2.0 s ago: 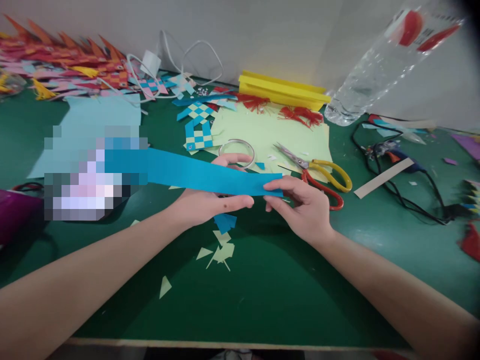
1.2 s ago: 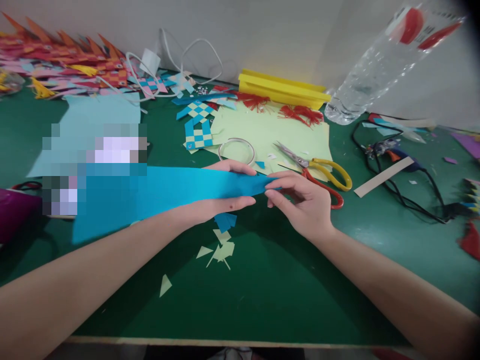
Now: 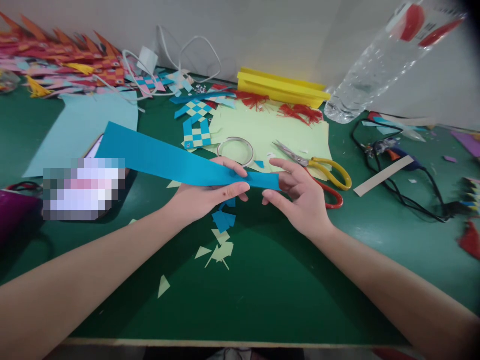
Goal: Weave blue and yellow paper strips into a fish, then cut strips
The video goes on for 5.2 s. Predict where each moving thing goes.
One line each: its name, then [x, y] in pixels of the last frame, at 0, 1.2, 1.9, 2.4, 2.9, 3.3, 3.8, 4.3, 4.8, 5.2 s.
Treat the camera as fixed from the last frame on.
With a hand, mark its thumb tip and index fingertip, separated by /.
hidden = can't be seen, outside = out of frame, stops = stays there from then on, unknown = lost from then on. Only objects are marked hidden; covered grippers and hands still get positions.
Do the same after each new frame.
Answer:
long blue paper strip: [195, 170] [207, 163] [205, 162] [205, 165] [205, 166] [206, 165] [205, 164] [205, 161] stops
left hand: [251, 187]/[246, 178] [250, 183]/[244, 169] [249, 183]/[247, 169] [251, 187]/[248, 172] [251, 186]/[248, 176] [251, 185]/[249, 177] [251, 184]/[248, 176] [249, 180]/[245, 172] stops
right hand: [262, 195]/[269, 164] [263, 196]/[264, 190] [263, 193]/[264, 184] [264, 193]/[266, 187] [264, 194]/[266, 189] [265, 193]/[266, 191] [264, 192]/[265, 191] [263, 192]/[265, 192] [262, 193]/[265, 194] [260, 199]/[263, 199]

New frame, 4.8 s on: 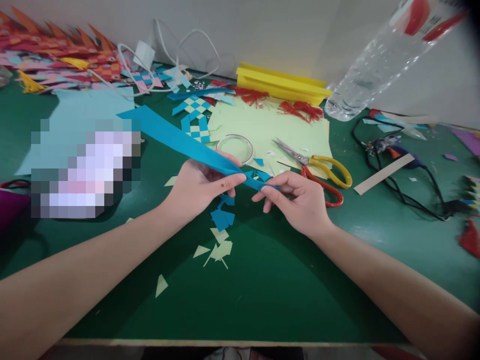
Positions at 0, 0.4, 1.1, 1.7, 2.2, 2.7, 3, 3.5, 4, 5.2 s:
long blue paper strip: [204, 155] [204, 154] [206, 153] [213, 149] [212, 149] [213, 148] [216, 149] [237, 161] [240, 186] [258, 223]
left hand: [247, 176]/[240, 168] [249, 180]/[241, 171] [251, 189]/[244, 179] [251, 182]/[246, 173] [251, 183]/[243, 178] [251, 183]/[242, 179] [254, 188]/[242, 184] [262, 202]/[248, 197] [252, 181]/[240, 179] [257, 189]/[246, 191]
right hand: [261, 191]/[265, 192] [259, 197]/[262, 197] [253, 204]/[254, 201] [254, 200]/[257, 201] [254, 203]/[256, 203] [253, 204]/[257, 203] [252, 207]/[256, 206] [250, 213]/[253, 212] [252, 222]/[260, 224] [253, 224]/[268, 232]

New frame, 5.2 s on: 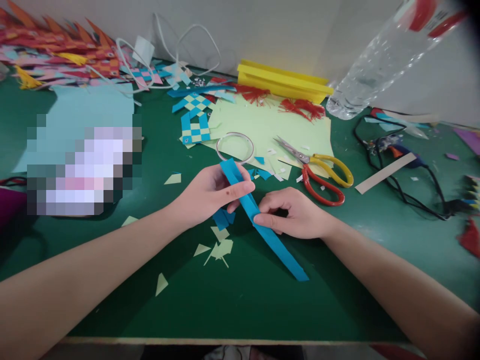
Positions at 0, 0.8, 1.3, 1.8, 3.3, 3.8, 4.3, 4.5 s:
long blue paper strip: [259, 222] [267, 231] [269, 242] [274, 236] [275, 254] [272, 267] stops
left hand: [258, 187]/[247, 189] [263, 194]/[253, 190] [260, 193]/[255, 193] [263, 187]/[255, 191] [260, 192]/[262, 188] [262, 200]/[253, 200] stops
right hand: [254, 223]/[269, 230] [254, 223]/[263, 227] [251, 225]/[271, 229] [253, 219]/[264, 223] [254, 213]/[261, 216] [254, 221]/[263, 220] [256, 214]/[267, 219] [257, 212]/[267, 218]

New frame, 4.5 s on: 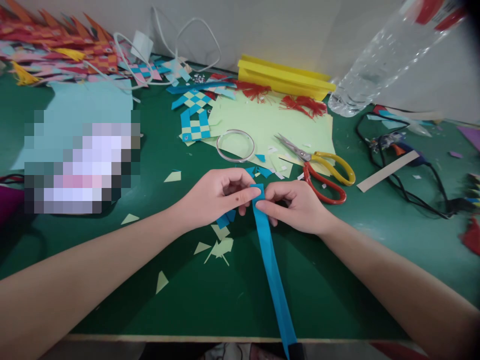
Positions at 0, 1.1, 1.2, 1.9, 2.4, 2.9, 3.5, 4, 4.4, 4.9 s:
long blue paper strip: [271, 268] [273, 268] [274, 268] [272, 268] [273, 271] [278, 269] [254, 264] [249, 266] [249, 271] [244, 270]
left hand: [261, 197]/[254, 199] [262, 194]/[253, 202] [263, 195]/[253, 202] [262, 200]/[252, 207] [262, 200]/[250, 208] [261, 200]/[250, 208] [260, 202]/[246, 215] [259, 200]/[245, 211] [259, 206]/[241, 215] [260, 205]/[242, 217]
right hand: [257, 210]/[268, 216] [257, 205]/[267, 198] [257, 205]/[267, 198] [259, 206]/[265, 196] [258, 206]/[267, 197] [260, 205]/[268, 197] [265, 192]/[270, 191] [265, 190]/[271, 192] [258, 200]/[263, 195] [260, 196]/[267, 192]

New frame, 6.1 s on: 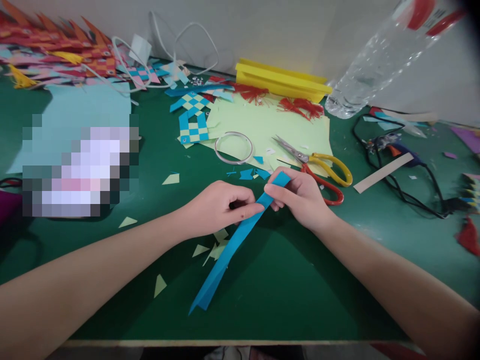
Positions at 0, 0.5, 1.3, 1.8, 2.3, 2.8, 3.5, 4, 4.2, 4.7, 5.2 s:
long blue paper strip: [239, 238] [237, 240] [239, 229] [246, 218] [259, 201] [261, 201] [260, 201] [267, 195] [267, 194] [269, 192] [274, 192]
right hand: [261, 193]/[272, 195] [254, 207]/[262, 203] [281, 164]/[286, 178] [257, 202]/[260, 200] [270, 175]/[274, 186] [255, 203]/[260, 201] [257, 201]/[260, 202] [257, 199]/[267, 203] [257, 198]/[266, 202] [258, 198]/[262, 200] [256, 201]/[261, 201]

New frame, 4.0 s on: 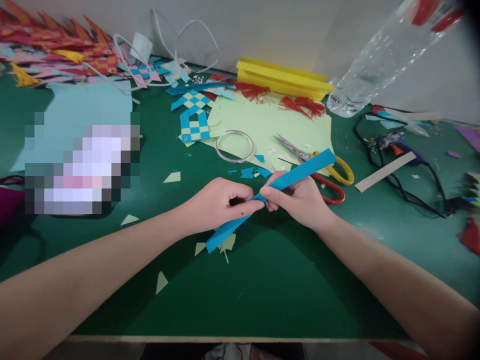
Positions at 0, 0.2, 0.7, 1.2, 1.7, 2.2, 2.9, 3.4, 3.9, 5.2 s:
long blue paper strip: [268, 193] [268, 192] [270, 190] [275, 190] [283, 187] [285, 187] [292, 171] [301, 172] [304, 172] [295, 172]
left hand: [262, 204]/[236, 216] [262, 205]/[236, 217] [263, 206]/[236, 216] [262, 206]/[239, 216] [262, 200]/[239, 212] [263, 200]/[239, 212] [260, 197]/[251, 209] [261, 197]/[247, 211] [262, 197]/[247, 211] [260, 195]/[252, 209]
right hand: [258, 197]/[268, 201] [258, 196]/[267, 200] [259, 196]/[263, 198] [257, 199]/[262, 200] [257, 198]/[263, 198] [257, 196]/[263, 198] [278, 168]/[282, 178] [259, 193]/[264, 195] [259, 192]/[263, 194] [274, 174]/[277, 183]

